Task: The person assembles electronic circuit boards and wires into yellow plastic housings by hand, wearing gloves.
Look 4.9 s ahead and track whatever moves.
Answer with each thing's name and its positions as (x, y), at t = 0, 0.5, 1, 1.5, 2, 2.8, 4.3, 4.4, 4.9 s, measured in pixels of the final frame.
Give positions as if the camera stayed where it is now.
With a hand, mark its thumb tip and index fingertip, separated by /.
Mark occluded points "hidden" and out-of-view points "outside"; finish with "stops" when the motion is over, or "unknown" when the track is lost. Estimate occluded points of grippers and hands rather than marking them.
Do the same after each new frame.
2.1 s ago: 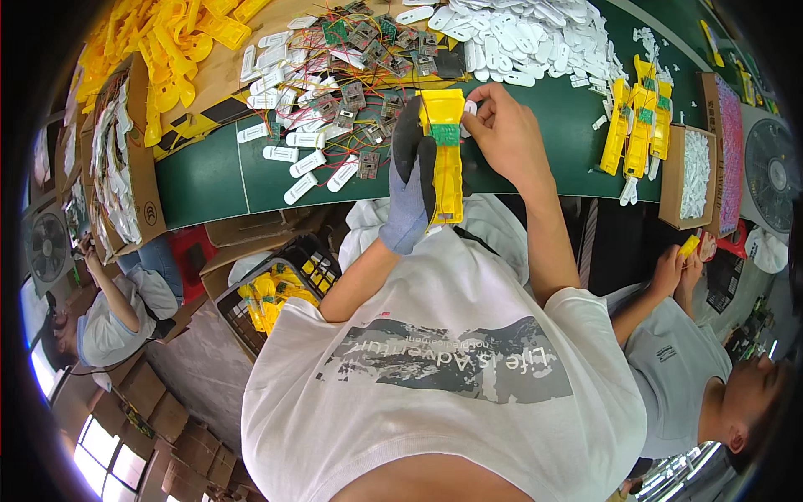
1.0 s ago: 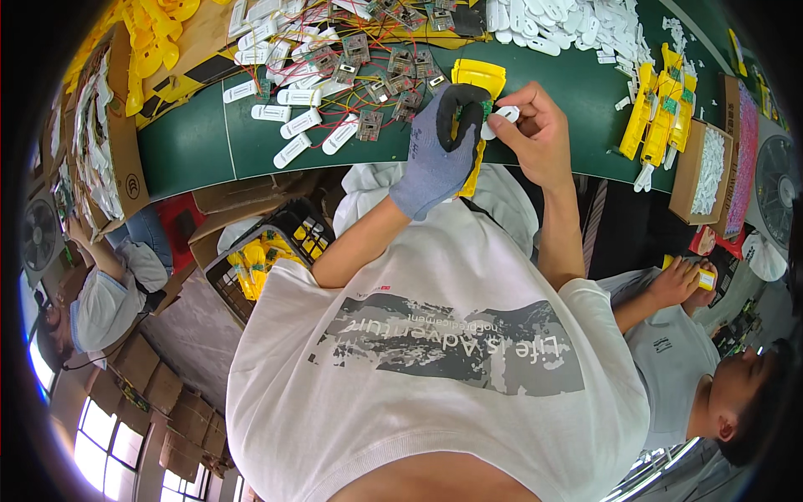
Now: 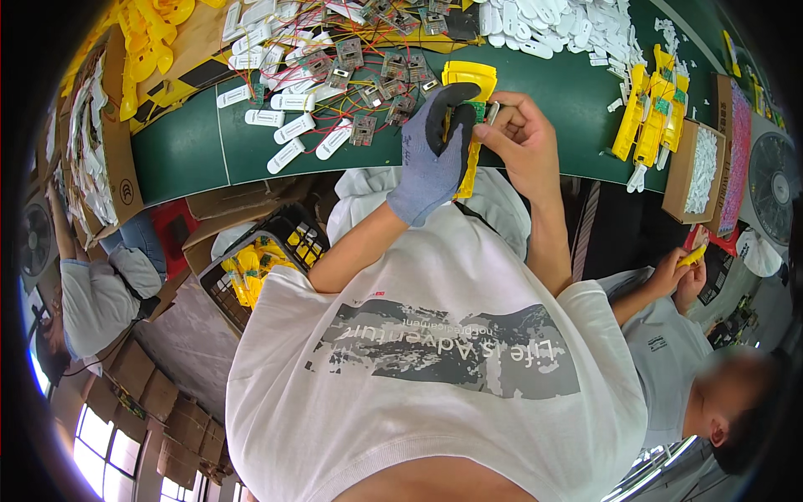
yellow plastic housing with circuit board: (468, 128) (465, 126) (464, 123) (426, 120) (250, 281) hidden hidden hidden hidden
yellow plastic housing: hidden hidden hidden hidden outside outside (309, 75) (269, 71) outside
green circuit board with wires: hidden hidden hidden hidden hidden hidden outside (581, 0) (571, 25)
left hand: (466, 114)/(471, 98) (464, 111)/(466, 100) (460, 115)/(463, 101) (431, 160)/(427, 120) (282, 292)/(266, 293) outside (357, 101)/(312, 65) (352, 90)/(285, 49) (520, 41)/outside
right hand: (476, 130)/(485, 108) (477, 130)/(484, 98) (482, 129)/(483, 101) (449, 170)/(442, 127) (412, 129)/(404, 104) (478, 44)/(486, 22) (535, 16)/(550, 6) (580, 17)/(602, 14) (576, 40)/(609, 47)

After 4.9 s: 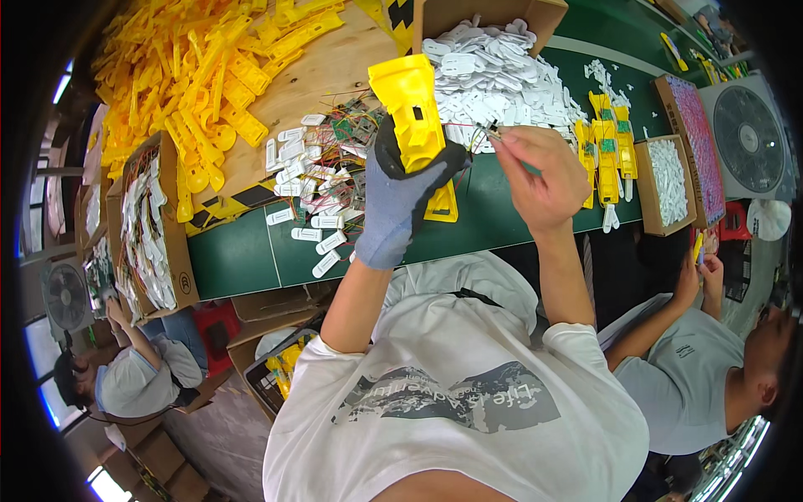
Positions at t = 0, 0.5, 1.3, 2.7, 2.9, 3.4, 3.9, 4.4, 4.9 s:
yellow plastic housing: (418, 132) (435, 143) (445, 157) (467, 186) (470, 186) (469, 191) stops
green circuit board with wires: (491, 131) (484, 154) (488, 165) (469, 169) (473, 170) (471, 176) (471, 179) (463, 183) (460, 177)
left hand: (463, 156)/(432, 121) (470, 161)/(446, 139) (471, 176)/(447, 146) (452, 178)/(472, 177) (452, 178)/(472, 178) (458, 188)/(467, 180) (459, 192)/(468, 186) (469, 192)/(464, 170) (459, 182)/(456, 164)
right hand: (499, 139)/(515, 136) (491, 161)/(505, 164) (495, 169)/(509, 170) (484, 171)/(483, 161) (484, 170)/(487, 163) (477, 176)/(495, 168) (481, 176)/(486, 191) (494, 163)/(496, 159) (492, 166)/(497, 155)

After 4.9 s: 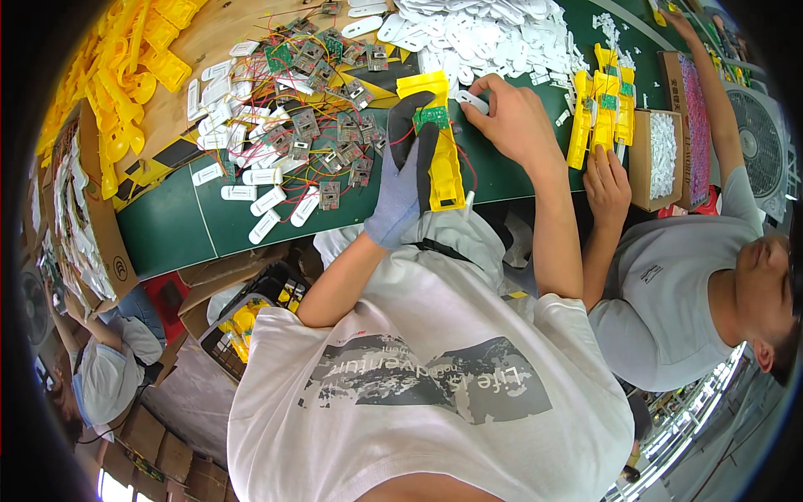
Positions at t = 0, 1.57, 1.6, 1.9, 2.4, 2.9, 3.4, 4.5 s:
yellow plastic housing: (437, 141) (447, 143) (446, 143) (446, 147) (385, 162) (248, 338) hidden hidden
green circuit board with wires: (432, 118) (452, 128) (452, 128) (453, 131) hidden hidden hidden hidden
white oval plastic piece: (472, 102) (461, 128) (461, 128) (462, 130) hidden hidden hidden hidden
left hand: (431, 124)/(427, 101) (447, 133)/(445, 119) (448, 133)/(445, 119) (444, 140)/(444, 123) (392, 187)/(384, 151) (264, 359)/(245, 355) unknown
right hand: (471, 106)/(478, 94) (459, 146)/(461, 115) (459, 146)/(460, 116) (461, 145)/(461, 119) (436, 194)/(420, 166) (427, 86)/(431, 66) (386, 82)/(387, 54) (438, 55)/(436, 40)

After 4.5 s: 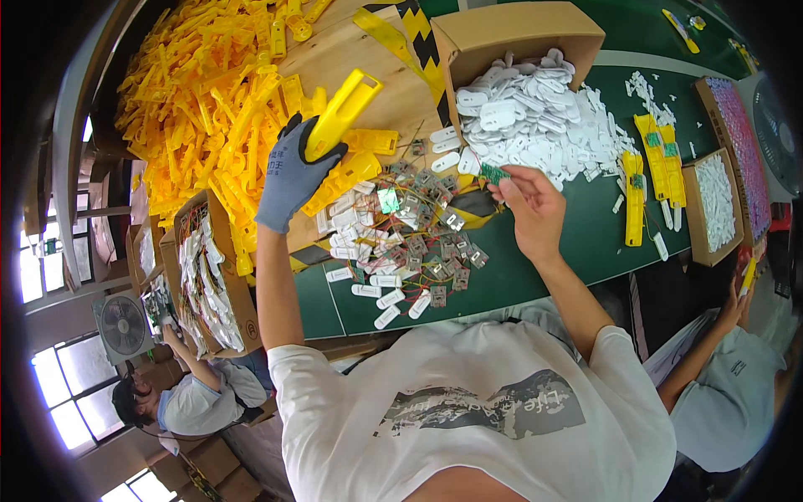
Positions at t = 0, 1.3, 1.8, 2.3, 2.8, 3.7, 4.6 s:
yellow plastic housing: (341, 115) (492, 268) (485, 253) (474, 242) (509, 241) (520, 246) (513, 254)
green circuit board with wires: (494, 174) (495, 246) (507, 241) (543, 309) (514, 234) (522, 229) (511, 238)
left hand: (346, 148)/(325, 124) (470, 234)/(455, 182) (463, 242)/(476, 225) (449, 230)/(477, 203) (485, 230)/(499, 219) (501, 236)/(513, 222) (502, 249)/(502, 237)
right hand: (504, 183)/(501, 169) (506, 249)/(503, 238) (520, 246)/(521, 238) (553, 308)/(555, 299) (530, 234)/(530, 225) (536, 228)/(536, 222) (526, 238)/(527, 228)

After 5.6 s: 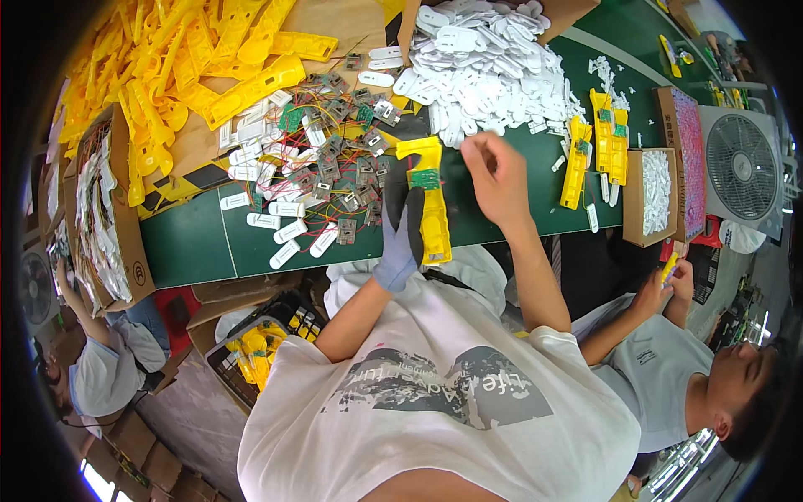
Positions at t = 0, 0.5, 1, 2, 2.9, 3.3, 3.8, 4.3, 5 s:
yellow plastic housing: (429, 201) (425, 198) (433, 200) (439, 195) (373, 214) (259, 364) hidden hidden hidden
green circuit board with wires: (424, 179) (420, 175) (429, 177) (444, 182) hidden hidden hidden hidden hidden
white oval plastic piece: hidden (456, 165) (456, 197) (451, 180) hidden hidden hidden hidden hidden
yellow plastic housing: (255, 90) (255, 90) (255, 90) (255, 90) (255, 90) (255, 90) (255, 90) (255, 76) (325, 139)
green circuit board with wires: hidden hidden hidden hidden hidden hidden hidden (388, 91) (404, 191)
left hand: (419, 188)/(419, 163) (420, 175)/(412, 161) (431, 177)/(427, 162) (437, 187)/(434, 174) (380, 239)/(369, 212) (274, 383)/(243, 377) (237, 97)/(223, 65) (243, 95)/(234, 82) (331, 131)/(320, 106)
right hand: (461, 155)/(466, 145) (459, 163)/(463, 152) (451, 203)/(449, 195) (450, 200)/(450, 169) (404, 241)/(399, 214) (429, 152)/(428, 136) (392, 124)/(395, 103) (402, 101)/(404, 87) (413, 180)/(417, 166)

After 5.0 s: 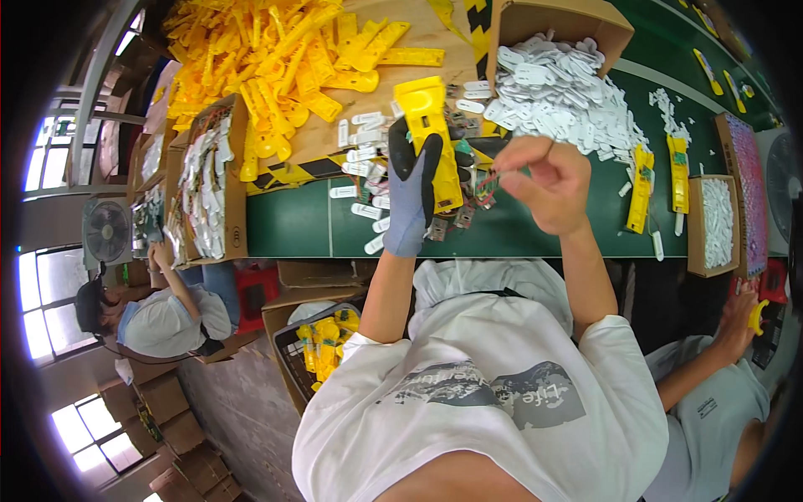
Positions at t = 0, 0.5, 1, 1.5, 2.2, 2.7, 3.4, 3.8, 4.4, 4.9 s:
yellow plastic housing: (432, 142) (514, 167) (522, 175) (521, 182) (531, 188) (526, 209) (516, 213) (497, 212) (523, 209) (520, 207)
green circuit board with wires: (489, 181) (514, 157) (525, 162) (523, 170) (533, 179) (526, 197) (508, 190) (515, 193) (526, 197) (523, 196)
white oval plastic piece: hidden hidden hidden hidden hidden hidden hidden (527, 164) (544, 205) (532, 198)
left hand: (437, 138)/(427, 120) (492, 152)/(502, 136) (507, 164)/(513, 150) (512, 172)/(517, 167) (522, 188)/(523, 171) (509, 212)/(498, 186) (507, 199)/(494, 176) (488, 199)/(485, 190) (520, 200)/(518, 184) (518, 198)/(515, 184)
right hand: (496, 173)/(500, 162) (525, 152)/(532, 155) (536, 156)/(542, 162) (542, 169)/(542, 173) (545, 179)/(546, 187) (539, 185)/(543, 197) (529, 144)/(538, 134) (526, 186)/(522, 158) (544, 208)/(545, 189) (530, 216)/(530, 188)

